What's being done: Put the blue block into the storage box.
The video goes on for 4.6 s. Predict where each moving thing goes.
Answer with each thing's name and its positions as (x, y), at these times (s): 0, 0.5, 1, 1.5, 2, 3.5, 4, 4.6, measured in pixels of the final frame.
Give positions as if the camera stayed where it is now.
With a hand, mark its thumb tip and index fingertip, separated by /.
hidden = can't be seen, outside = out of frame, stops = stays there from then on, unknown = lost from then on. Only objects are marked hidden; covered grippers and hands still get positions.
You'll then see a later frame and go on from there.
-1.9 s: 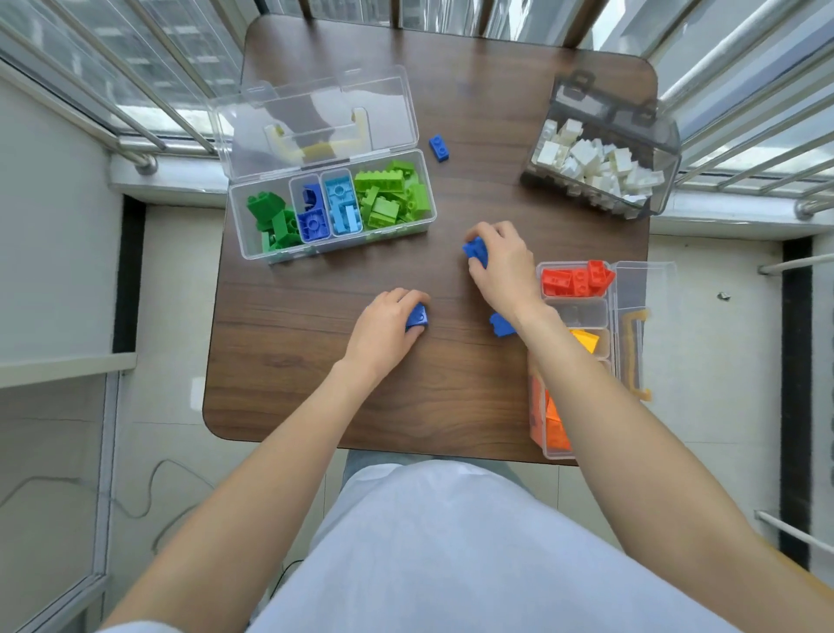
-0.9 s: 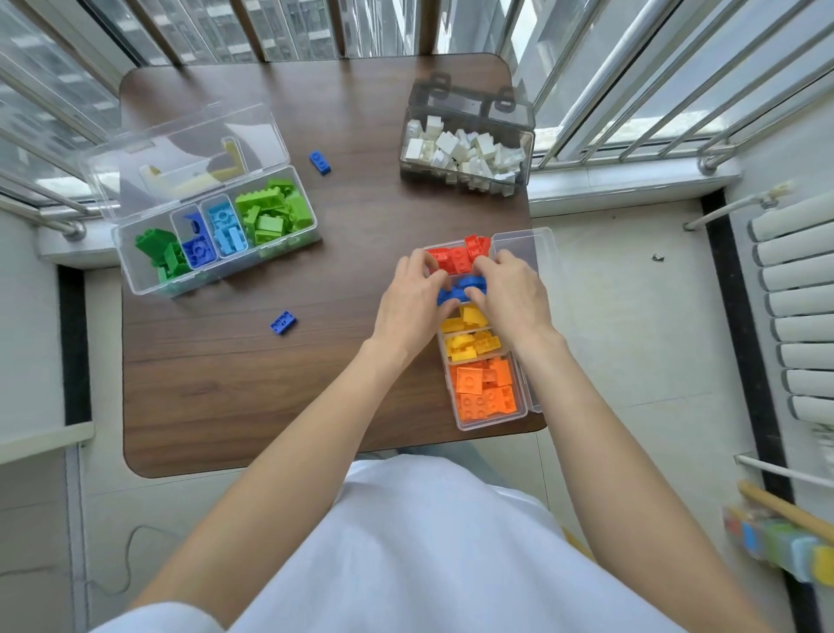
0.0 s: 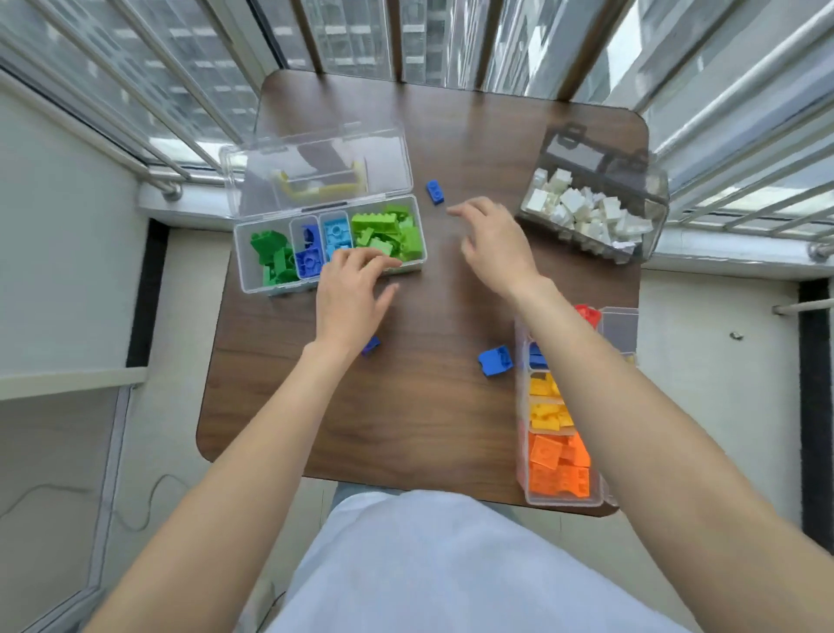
small blue block: (434, 192) (443, 262) (468, 336) hidden hidden hidden hidden hidden
small blue block: (370, 345) (370, 345) (404, 344) hidden hidden hidden hidden hidden
square blue block: (495, 360) (495, 360) (494, 359) (493, 358) (491, 357) (543, 354) (544, 353) (572, 354)
left hand: (390, 285)/(391, 265) (373, 276)/(382, 266) (411, 349)/(409, 329) (549, 360)/(559, 334) (487, 376)/(486, 341) (533, 362)/(534, 335) (539, 367)/(538, 338) (530, 366)/(532, 337)
right hand: (475, 237)/(455, 209) (440, 264)/(450, 259) (464, 341)/(466, 328) (597, 352)/(591, 344) (578, 366)/(578, 357) (552, 351)/(553, 346) (554, 344)/(561, 345) (572, 343)/(587, 342)

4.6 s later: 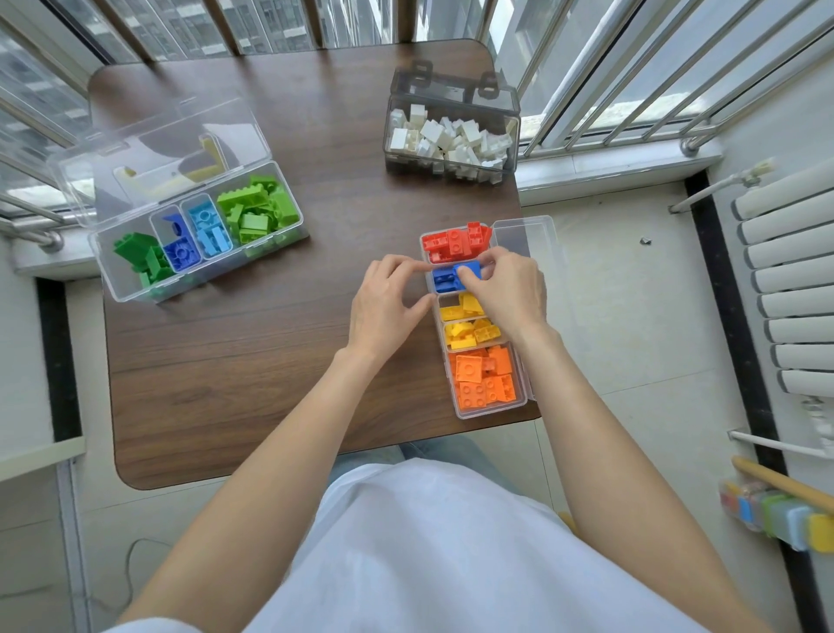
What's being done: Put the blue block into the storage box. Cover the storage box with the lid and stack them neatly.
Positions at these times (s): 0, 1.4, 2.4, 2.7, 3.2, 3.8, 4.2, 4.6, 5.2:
square blue block: (467, 273) (464, 273) (447, 276) (461, 274) (461, 274) (461, 274) hidden hidden hidden
clear storage box of red, blue, yellow and orange blocks: (472, 322) (472, 322) (472, 322) (472, 322) (472, 322) (471, 321) (441, 322) (427, 333) (439, 322)
left hand: (431, 296)/(425, 268) (451, 268)/(454, 265) (445, 280)/(431, 271) (442, 274)/(425, 268) (464, 264)/(455, 217) (436, 262)/(424, 223) (386, 284)/(369, 250) (353, 311)/(338, 287) (357, 297)/(362, 284)
right hand: (461, 261)/(478, 259) (472, 262)/(477, 253) (459, 274)/(455, 263) (495, 249)/(486, 233) (483, 243)/(475, 220) (500, 251)/(494, 222) (519, 288)/(544, 261) (484, 292)/(482, 263) (443, 372)/(419, 348)

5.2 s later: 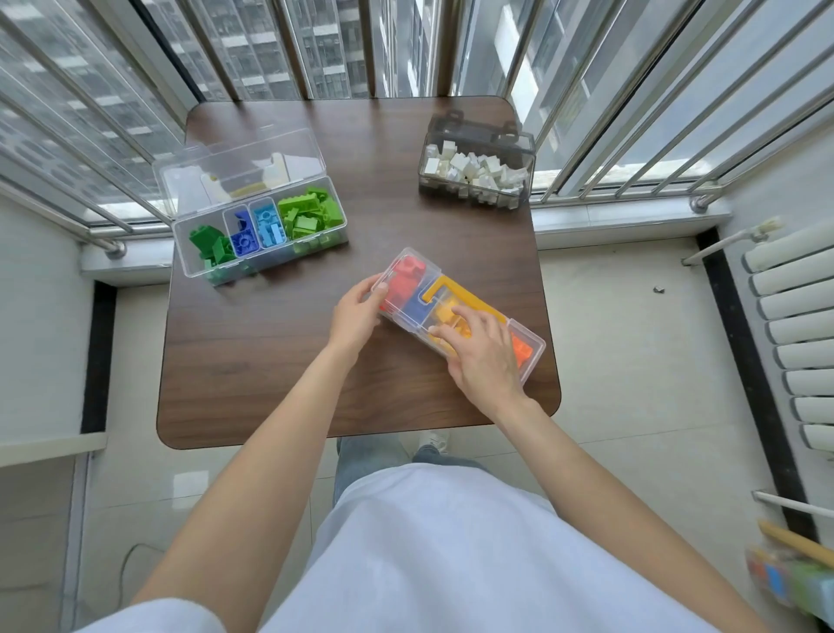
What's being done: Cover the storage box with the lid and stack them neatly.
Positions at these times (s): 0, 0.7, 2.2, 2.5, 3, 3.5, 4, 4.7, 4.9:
clear storage box of red, blue, yellow and orange blocks: (456, 316) (457, 313) (397, 289) stops
clear storage box of green and blue blocks: (261, 228) (261, 228) (261, 228) (261, 228) (265, 225) (261, 223) (270, 204) (293, 193) (293, 193)
left hand: (387, 286)/(391, 278) (390, 258)/(402, 261) (322, 311)/(313, 302) (204, 279)/(195, 268) (160, 176)/(157, 184) (215, 247)/(179, 242) (220, 221)/(199, 210) (425, 119)/(409, 123) (442, 119)/(421, 134)
right hand: (457, 359)/(437, 335) (458, 338)/(444, 309) (416, 319)/(408, 273) (338, 226)/(337, 204) (279, 110)/(328, 120) (301, 223)/(319, 217) (309, 217)/(324, 182) (519, 142)/(528, 136) (521, 131)/(542, 140)

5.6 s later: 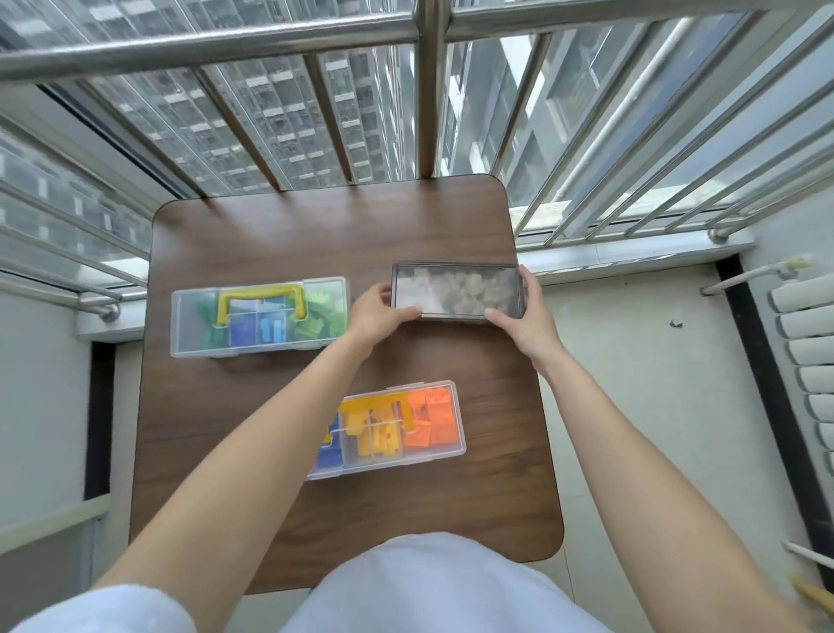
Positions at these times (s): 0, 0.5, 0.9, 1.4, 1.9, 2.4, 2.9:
clear storage box of red, blue, yellow and orange blocks: (378, 428) (378, 428) (378, 428) (378, 428) (378, 428) (375, 443) (303, 316)
clear storage box of green and blue blocks: (261, 317) (261, 317) (261, 317) (261, 346) (345, 444) (363, 433) (284, 289)
gray storage box of white blocks: (457, 292) (450, 312) (284, 304) (264, 306) (360, 403) (374, 395) (289, 243)
left hand: (426, 310)/(394, 289) (391, 333)/(372, 308) (220, 334)/(206, 319) (188, 347)/(173, 322) (246, 479)/(228, 422) (240, 486)/(273, 454) (164, 308)/(195, 296)
right hand: (484, 314)/(515, 271) (491, 342)/(527, 309) (333, 321)/(355, 290) (317, 319)/(339, 286) (431, 428)/(449, 391) (461, 458)/(446, 421) (359, 279)/(368, 272)

